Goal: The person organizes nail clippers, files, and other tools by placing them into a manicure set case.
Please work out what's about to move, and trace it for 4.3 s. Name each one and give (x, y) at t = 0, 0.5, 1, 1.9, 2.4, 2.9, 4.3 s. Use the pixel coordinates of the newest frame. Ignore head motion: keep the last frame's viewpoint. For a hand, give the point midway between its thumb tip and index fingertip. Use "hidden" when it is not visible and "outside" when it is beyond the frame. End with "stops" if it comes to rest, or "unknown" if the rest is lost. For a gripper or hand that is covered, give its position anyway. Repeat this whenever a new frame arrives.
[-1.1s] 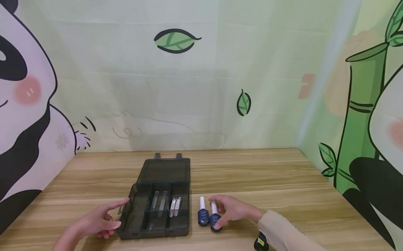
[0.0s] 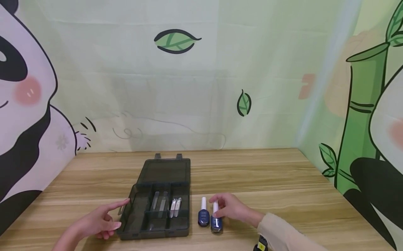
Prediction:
blue nail polish bottle with white cap: (216, 219) (215, 217) (211, 208) (192, 201) (175, 199) (156, 201) (137, 218)
right hand: (208, 203) (209, 196) (206, 188) (191, 181) (176, 180) (161, 181) (142, 199)

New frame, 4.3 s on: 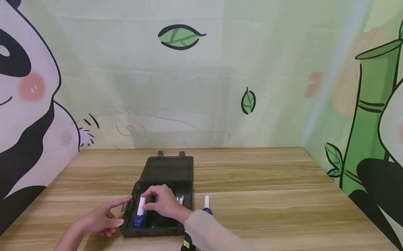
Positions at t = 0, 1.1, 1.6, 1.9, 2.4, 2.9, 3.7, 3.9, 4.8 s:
blue nail polish bottle with white cap: (207, 208) (207, 208) (207, 208) (207, 208) (207, 208) (207, 208) (209, 214) (209, 214) (206, 220)
right hand: (145, 196) (162, 191) (171, 193) (178, 194) (190, 194) (200, 195) (204, 198) (203, 198) (199, 201)

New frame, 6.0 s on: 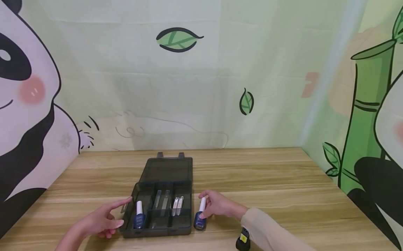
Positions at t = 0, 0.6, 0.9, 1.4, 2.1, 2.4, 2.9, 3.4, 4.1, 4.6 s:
blue nail polish bottle with white cap: (201, 215) (199, 213) (201, 205) (195, 195) (170, 190) (159, 191) (146, 197) (140, 200) stops
right hand: (197, 201) (197, 195) (198, 187) (194, 178) (174, 173) (164, 173) (153, 179) (147, 182) (148, 183) (151, 184)

